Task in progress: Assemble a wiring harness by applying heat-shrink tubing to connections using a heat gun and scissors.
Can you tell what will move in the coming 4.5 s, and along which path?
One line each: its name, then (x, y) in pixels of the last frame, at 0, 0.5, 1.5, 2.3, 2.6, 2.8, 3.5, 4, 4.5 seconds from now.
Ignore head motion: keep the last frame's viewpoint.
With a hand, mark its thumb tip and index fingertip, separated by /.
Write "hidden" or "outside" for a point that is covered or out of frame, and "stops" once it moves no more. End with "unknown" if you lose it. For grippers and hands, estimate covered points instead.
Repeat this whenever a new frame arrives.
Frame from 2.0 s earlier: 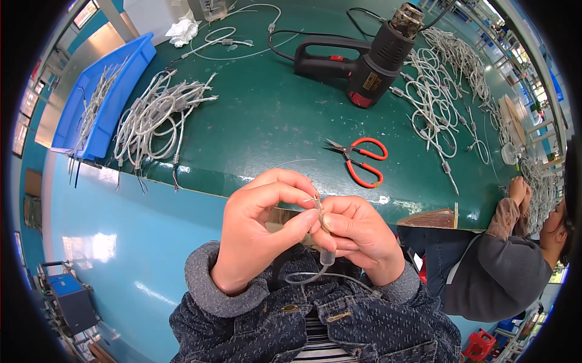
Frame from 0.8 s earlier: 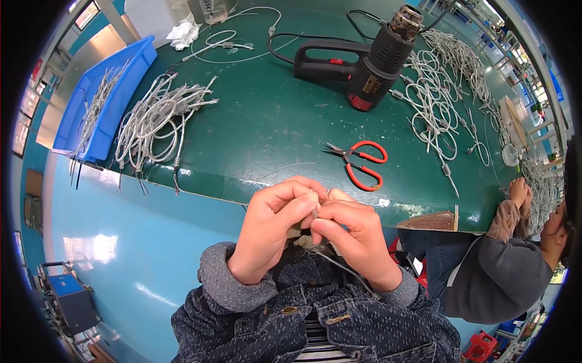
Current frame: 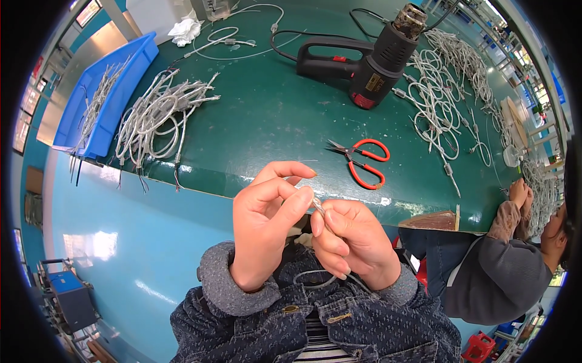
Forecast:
grey cable with connector: (333, 234) (336, 235) (334, 247) (326, 246) (320, 245) (324, 243) (330, 247) (326, 251) (321, 254)
left hand: (307, 194)/(304, 210) (312, 204)/(315, 205) (311, 211)/(311, 205) (321, 201)/(316, 207) (311, 192)/(314, 208) (303, 186)/(314, 202) (314, 196)/(314, 199) (315, 199)/(305, 208) (297, 207)/(305, 212)
right hand: (331, 207)/(316, 232) (334, 210)/(318, 230) (324, 217)/(316, 227) (321, 215)/(308, 233) (316, 218)/(302, 236) (324, 211)/(306, 233) (329, 211)/(314, 242) (323, 217)/(307, 249) (319, 225)/(304, 253)

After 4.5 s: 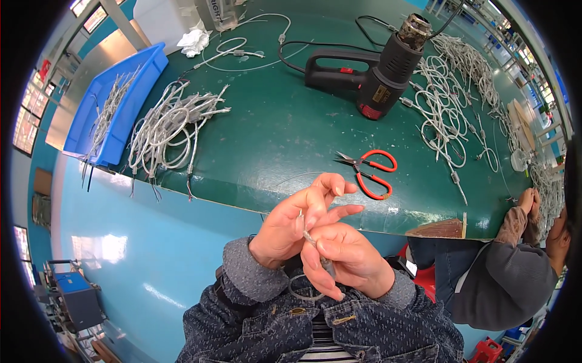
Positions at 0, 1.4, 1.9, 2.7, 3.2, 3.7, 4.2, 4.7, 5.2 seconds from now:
red-handled scissors: (366, 170) (366, 170) (366, 170) (363, 171) (380, 213) (359, 218) (382, 195) (381, 199) (376, 206)
grey cable with connector: (326, 264) (323, 249) (323, 253) (298, 240) (285, 243) (298, 233) (299, 221) (302, 226) (307, 221)
left hand: (304, 220)/(312, 224) (318, 209)/(330, 212) (302, 207)/(322, 218) (305, 212)/(318, 194) (311, 227)/(318, 212) (318, 230)/(317, 223) (308, 231)/(311, 208) (316, 233)/(320, 211) (325, 219)/(325, 211)
right hand: (325, 237)/(311, 263) (323, 227)/(307, 232) (317, 232)/(308, 236) (382, 181)/(377, 158) (352, 220)/(360, 185) (336, 221)/(346, 189) (365, 191)/(372, 169) (368, 190)/(377, 169) (359, 200)/(368, 171)

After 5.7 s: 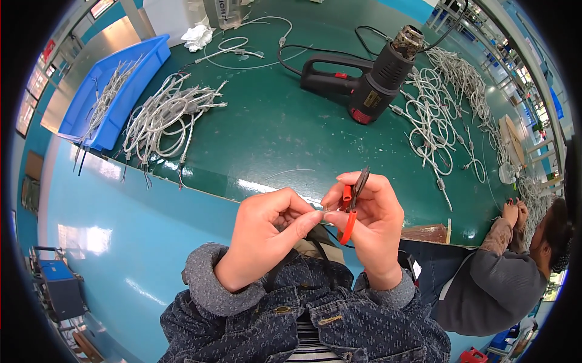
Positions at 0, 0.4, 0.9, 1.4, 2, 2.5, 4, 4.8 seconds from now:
red-handled scissors: (352, 205) (349, 192) (346, 191) (348, 190) (344, 194) (359, 205) (340, 217) (337, 229)
grey cable with connector: (305, 212) (317, 211) (316, 210) (317, 211) (313, 213) (307, 232) (300, 236) (301, 238)
left hand: (316, 215)/(312, 215) (316, 213)/(317, 218) (310, 206)/(310, 215) (307, 208)/(310, 214) (306, 211)/(306, 215) (301, 226)/(297, 234) (302, 224)/(299, 242) (302, 227)/(296, 243)
right hand: (327, 212)/(341, 175) (326, 199)/(338, 168) (328, 199)/(334, 170) (332, 197)/(338, 169) (325, 206)/(331, 174) (370, 212)/(351, 193) (358, 224)/(329, 203) (358, 233)/(334, 214)

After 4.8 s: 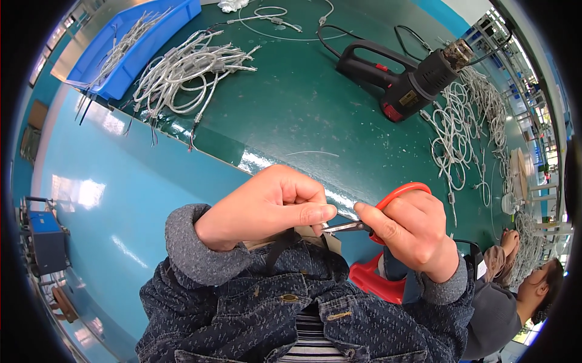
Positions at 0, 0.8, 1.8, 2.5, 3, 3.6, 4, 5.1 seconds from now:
red-handled scissors: (370, 223) (375, 218) (368, 225) (388, 209) (366, 204) (391, 197) (386, 202) (382, 195)
grey cable with connector: (322, 226) (322, 228) (320, 229) (327, 174) (294, 228) (332, 201) (296, 211) (288, 205)
left hand: (327, 215)/(315, 230) (331, 216)/(311, 234) (336, 215)/(308, 237) (326, 184)/(324, 203) (314, 175)/(329, 200) (322, 197)/(327, 210) (326, 208)/(335, 195) (329, 219)/(329, 210)
right hand: (378, 230)/(363, 206) (383, 227)/(365, 202) (379, 231)/(364, 211) (384, 213)/(376, 184) (353, 211)/(356, 177) (367, 203)/(381, 170) (359, 201)/(377, 170) (356, 202)/(367, 163)

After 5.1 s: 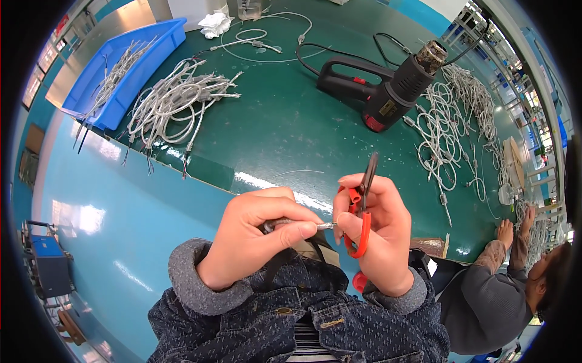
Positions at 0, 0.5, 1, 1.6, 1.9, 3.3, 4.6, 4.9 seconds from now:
red-handled scissors: (362, 209) (374, 218) (363, 229) (363, 229) (357, 229) (352, 242) (358, 235) (357, 238)
grey cable with connector: (275, 225) (259, 225) (258, 231) (263, 231) (265, 227) (276, 227) stops
left hand: (314, 234)/(313, 227) (302, 235)/(304, 234) (304, 251)/(303, 247) (307, 250)/(304, 250) (311, 236)/(303, 243) (313, 230)/(306, 238) (317, 233)/(310, 240) (319, 235)/(310, 243)
right hand: (338, 218)/(345, 180) (373, 218)/(361, 198) (369, 233)/(346, 216) (371, 232)/(348, 214) (367, 232)/(345, 210) (364, 246)/(351, 227) (365, 240)/(346, 216) (366, 243)/(349, 220)

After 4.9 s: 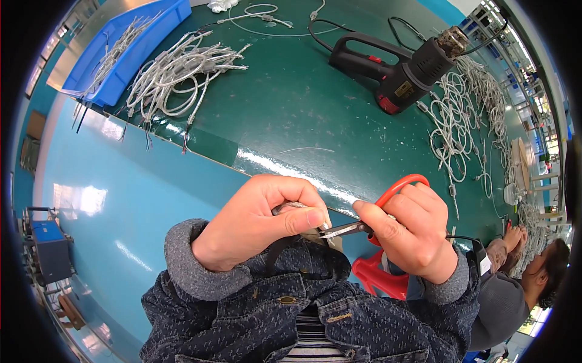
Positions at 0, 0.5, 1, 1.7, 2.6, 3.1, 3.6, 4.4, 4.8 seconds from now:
red-handled scissors: (369, 223) (369, 222) (366, 226) (388, 207) (393, 183) (401, 174) (406, 170) (434, 172) (434, 172)
grey cable with connector: (282, 208) (282, 206) (283, 205) (283, 201) (326, 196) (287, 225) (285, 221) (333, 230) (337, 235)
left hand: (330, 218)/(319, 226) (329, 216)/(319, 224) (328, 216)/(319, 225) (324, 208)/(318, 215) (315, 188)/(319, 207) (307, 167)/(311, 203) (302, 163)/(305, 194) (337, 196)/(339, 168) (337, 200)/(331, 182)
right hand: (377, 229)/(362, 202) (375, 227)/(362, 204) (375, 230)/(358, 207) (374, 208)/(373, 185) (360, 189)/(372, 148) (399, 182)/(400, 162) (408, 178)/(410, 158) (334, 208)/(329, 204) (335, 210)/(333, 210)

